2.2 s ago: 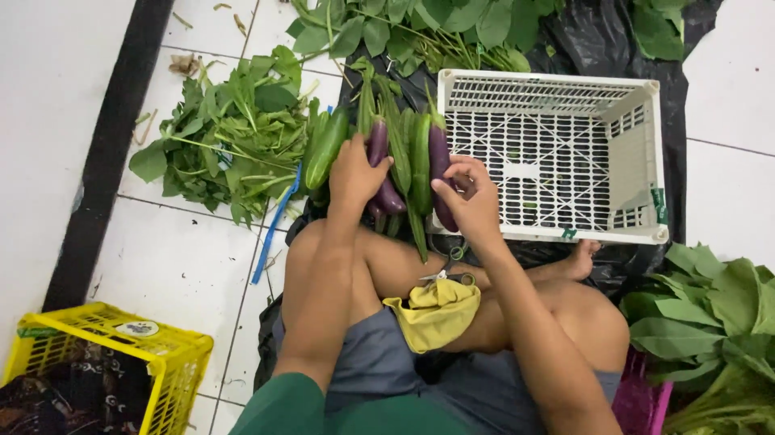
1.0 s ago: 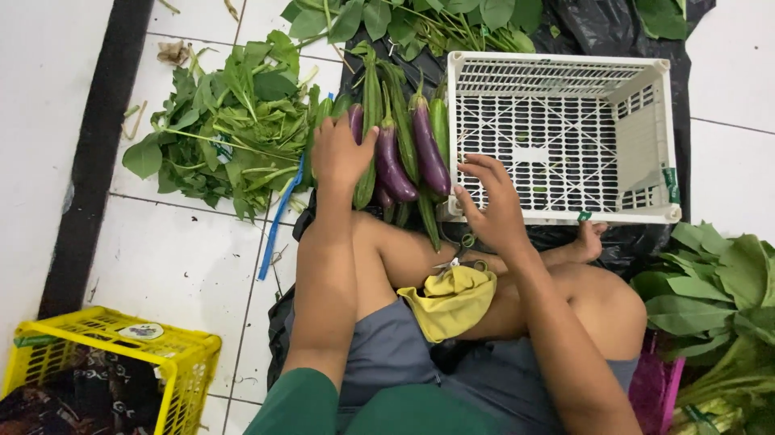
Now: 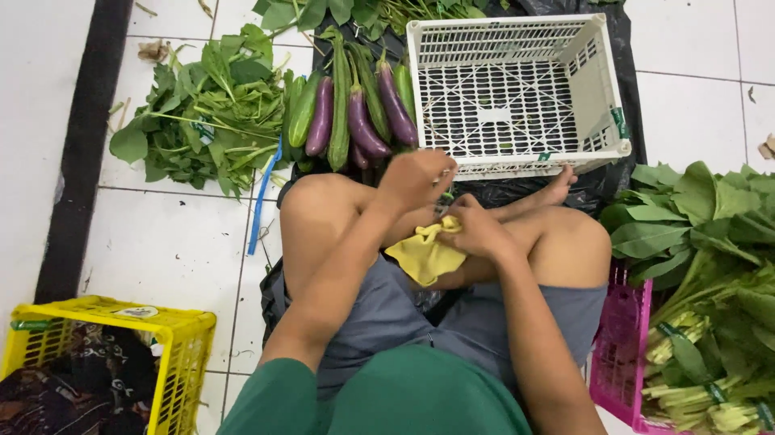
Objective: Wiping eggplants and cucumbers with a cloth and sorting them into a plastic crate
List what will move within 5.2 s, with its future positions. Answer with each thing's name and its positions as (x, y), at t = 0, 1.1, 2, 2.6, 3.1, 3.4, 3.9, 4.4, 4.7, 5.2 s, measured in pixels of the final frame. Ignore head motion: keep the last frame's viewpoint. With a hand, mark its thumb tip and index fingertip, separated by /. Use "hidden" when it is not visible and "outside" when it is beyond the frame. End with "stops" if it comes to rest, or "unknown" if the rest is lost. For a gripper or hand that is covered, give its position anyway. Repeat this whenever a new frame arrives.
yellow cloth: (426, 253) (462, 240) (441, 180) (431, 173) (424, 186) (427, 185) (429, 191) (427, 183) (434, 188) (430, 175)
small green-handled scissors: (443, 205) hidden hidden (429, 232) stops
roll of dark green tape: hidden hidden hidden (430, 223) (444, 221) (468, 205) stops
left hand: (452, 172)/(448, 169) (477, 217)/(462, 190) (438, 194)/(444, 157) (436, 179)/(442, 162) (431, 184)/(445, 164) (423, 183)/(441, 164) (418, 187)/(435, 170) (416, 167)/(430, 161) (431, 180)/(443, 166) (401, 141)/(403, 131)
right hand: (439, 241)/(446, 223) (530, 205)/(528, 193) (436, 226)/(441, 210) (439, 221)/(439, 216) (458, 188)/(464, 197) (491, 182)/(505, 171) (506, 170)/(514, 160) (466, 184)/(471, 167) (446, 182)/(451, 175) (498, 167)/(466, 172)

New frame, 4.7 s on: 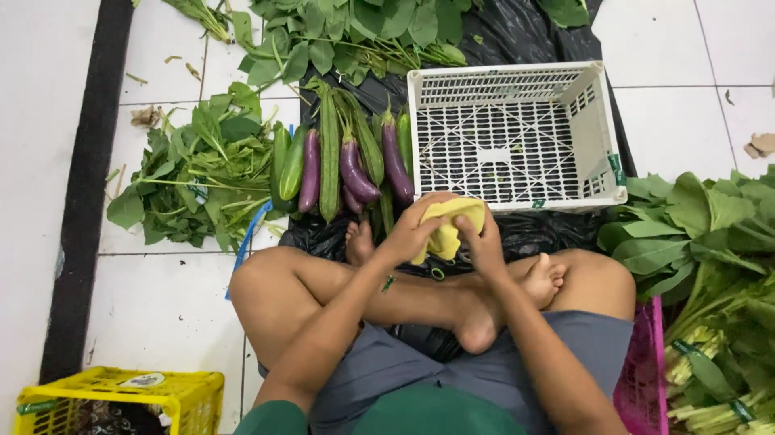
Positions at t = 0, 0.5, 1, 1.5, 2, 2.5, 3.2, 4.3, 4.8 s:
yellow cloth: (449, 226) (443, 215) (438, 237) (446, 235) (441, 236) (455, 205) (410, 199) (413, 214) (397, 230)
long purple eggplant: (395, 162) (395, 162) (395, 162) (395, 162) (393, 141) (391, 204) (397, 177) (391, 182) (373, 187)
left hand: (443, 218)/(453, 203) (411, 182)/(412, 173) (409, 177)/(403, 180) (395, 158)/(369, 151) (397, 156)/(384, 139) (378, 183)/(394, 197) (391, 183)/(404, 180) (383, 180)/(410, 174) (362, 176)/(378, 165)
right hand: (456, 218)/(459, 210) (501, 198)/(470, 205) (452, 219)/(441, 220) (459, 205)/(448, 202) (457, 203)/(448, 199) (476, 218)/(469, 213) (387, 237)/(387, 215) (398, 254)/(397, 226) (384, 277)/(378, 253)

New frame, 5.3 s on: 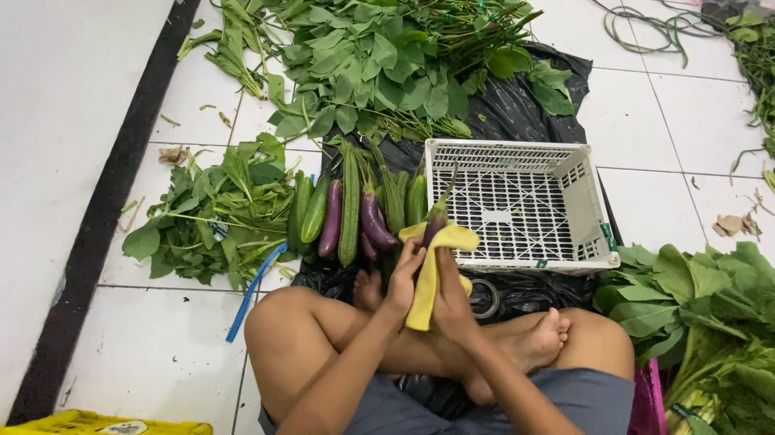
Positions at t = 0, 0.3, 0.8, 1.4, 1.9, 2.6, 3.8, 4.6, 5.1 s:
yellow cloth: (434, 263) (424, 285) (458, 310) (451, 315) (449, 320) (451, 310) (447, 312) (435, 308) (445, 310)
long purple eggplant: (434, 236) (409, 241) (459, 258) (444, 251) (457, 260) (438, 259) (438, 248) (427, 241) (449, 249)
left hand: (405, 241)/(416, 243) (396, 236)/(402, 231) (458, 258)/(451, 260) (458, 253)/(442, 261) (477, 277)/(456, 266) (455, 263)/(453, 258) (465, 269)/(443, 244) (450, 254)/(440, 225) (471, 280)/(459, 247)
right hand: (434, 279)/(438, 244) (413, 310)/(422, 274) (481, 285)/(461, 269) (463, 288)/(448, 275) (454, 305)/(448, 285) (467, 279)/(448, 279) (465, 260)/(447, 260) (474, 277)/(460, 274) (458, 281)/(442, 275)

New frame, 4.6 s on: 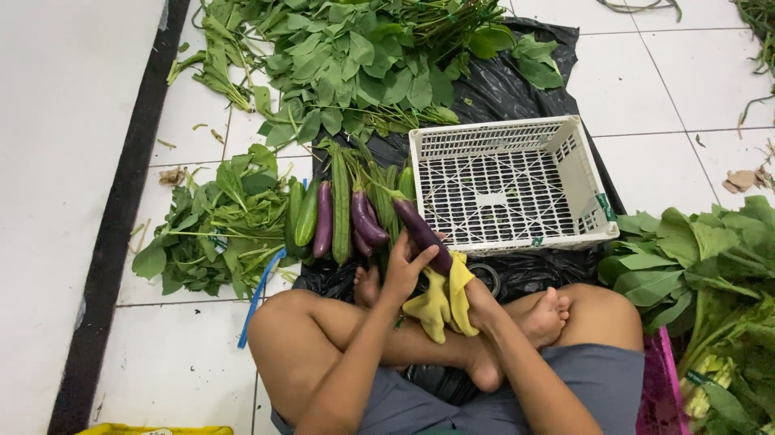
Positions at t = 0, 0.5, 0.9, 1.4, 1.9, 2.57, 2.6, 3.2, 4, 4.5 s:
long purple eggplant: (423, 236) (441, 242) (426, 239) (428, 239) (422, 239) (426, 239) (426, 239) (428, 242) (431, 245) (406, 229)
left hand: (438, 247)/(426, 218) (462, 271)/(449, 239) (443, 248)/(435, 230) (453, 263)/(441, 241) (442, 249)/(434, 233) (434, 243)/(433, 235) (434, 243)/(433, 235) (441, 249)/(437, 235) (445, 267)/(436, 244) (419, 237)/(403, 219)
right hand: (478, 267)/(465, 265) (457, 273)/(441, 268) (457, 276)/(442, 269) (457, 264)/(441, 263) (452, 266)/(436, 265) (456, 262)/(437, 265) (456, 262)/(437, 265) (458, 262)/(435, 266) (457, 263)/(438, 266) (442, 269)/(438, 279)

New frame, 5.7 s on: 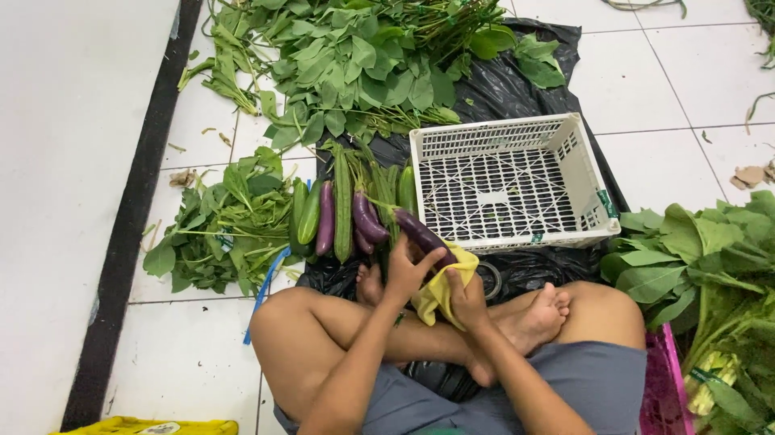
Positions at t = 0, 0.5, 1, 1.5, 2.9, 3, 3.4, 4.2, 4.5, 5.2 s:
yellow cloth: (443, 288) (444, 288) (440, 283) (439, 274) (406, 287) (410, 285) (429, 269) (440, 250) (446, 252) (452, 236)
long purple eggplant: (424, 238) (428, 242) (423, 240) (424, 236) (408, 238) (407, 236) (436, 225) (445, 268) (451, 271) (446, 279)
left hand: (445, 252)/(424, 232) (450, 255)/(428, 230) (442, 250)/(419, 224) (429, 244)/(428, 234) (388, 241)/(418, 231) (391, 240)/(416, 225) (398, 244)/(410, 248) (455, 280)/(460, 263) (456, 278)/(460, 264) (459, 285)/(456, 269)
right hand: (447, 267)/(444, 283) (441, 279)/(448, 270) (439, 277)/(447, 287) (418, 308)/(433, 275) (395, 323)/(403, 277) (401, 323)/(407, 287) (429, 259)/(424, 227) (454, 239)/(446, 237) (477, 223)/(459, 222) (486, 207)/(470, 198)

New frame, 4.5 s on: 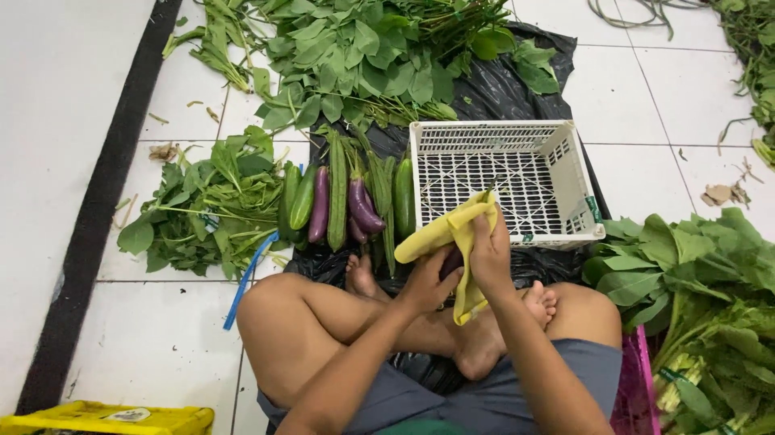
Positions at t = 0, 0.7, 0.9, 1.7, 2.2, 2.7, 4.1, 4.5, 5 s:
yellow cloth: (453, 239) (460, 224) (458, 231) (453, 219) (439, 220) (420, 269) (427, 297) (422, 301) (441, 304)
long purple eggplant: (453, 259) (449, 266) (444, 267) (441, 279) (442, 296) (413, 228) (434, 252) (426, 246) (442, 248)
left hand: (458, 266)/(462, 253) (461, 273)/(459, 257) (455, 268)/(455, 258) (434, 253)/(438, 234) (441, 260)/(452, 248) (409, 240)/(416, 232) (422, 253)/(433, 256) (416, 250)/(417, 248) (434, 258)/(444, 261)
right hand: (487, 212)/(468, 210) (498, 197)/(481, 188) (465, 223)/(457, 217) (468, 254)/(463, 248) (435, 228)/(448, 222) (425, 271)/(426, 264) (426, 287)/(433, 284) (425, 286)/(427, 278) (448, 273)/(449, 271)

